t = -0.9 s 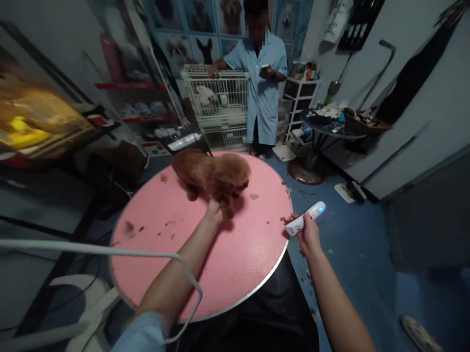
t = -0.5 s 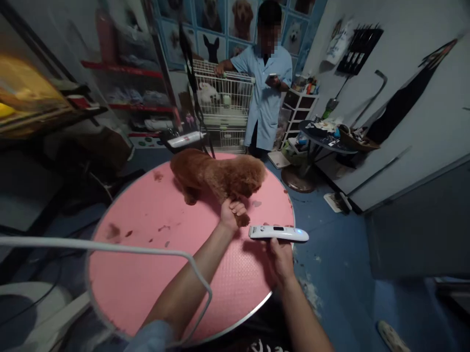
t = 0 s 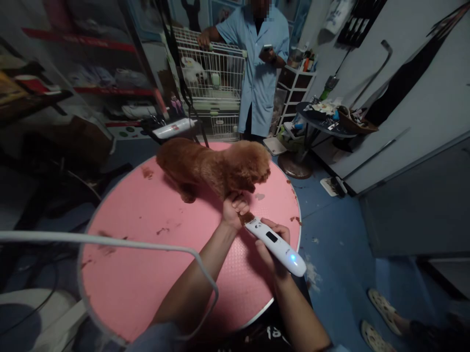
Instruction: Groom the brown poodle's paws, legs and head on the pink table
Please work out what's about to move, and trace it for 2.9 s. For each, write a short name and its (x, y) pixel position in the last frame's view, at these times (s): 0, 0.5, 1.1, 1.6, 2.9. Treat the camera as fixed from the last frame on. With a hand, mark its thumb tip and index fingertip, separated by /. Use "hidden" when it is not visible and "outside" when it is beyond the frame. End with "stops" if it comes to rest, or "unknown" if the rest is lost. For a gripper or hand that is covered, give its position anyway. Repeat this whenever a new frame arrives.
white electric pet clipper: (275, 244) (277, 246) (279, 238) (285, 236) (261, 251)
brown poodle: (213, 168) (215, 160) (214, 158) (214, 157) (218, 170)
right hand: (258, 241)/(271, 231) (258, 242)/(271, 228) (274, 238)/(276, 226) (280, 228)/(276, 223) (247, 251)/(259, 236)

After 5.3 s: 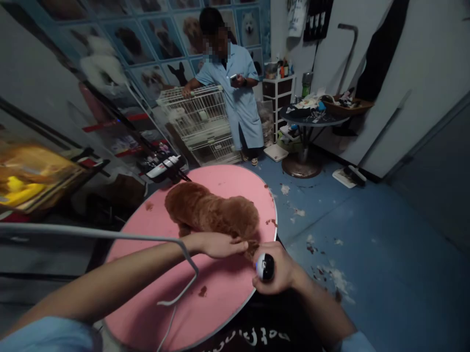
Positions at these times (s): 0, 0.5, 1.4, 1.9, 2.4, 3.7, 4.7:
white electric pet clipper: (265, 267) (296, 260) (264, 265) (261, 271) (263, 272) (268, 242) (260, 255)
brown poodle: (211, 212) (212, 205) (186, 205) (177, 210) (183, 218) (166, 230) (137, 273)
left hand: (247, 247)/(241, 250) (251, 225)/(233, 240) (238, 220)/(232, 227) (230, 225)/(220, 234) (243, 236)/(235, 247) (234, 239)/(235, 239) (244, 249)/(236, 252)
right hand: (256, 278)/(259, 270) (279, 265)/(287, 246) (248, 266)/(257, 256) (242, 267)/(247, 256) (250, 283)/(252, 260) (260, 244)/(269, 234) (252, 258)/(248, 247)

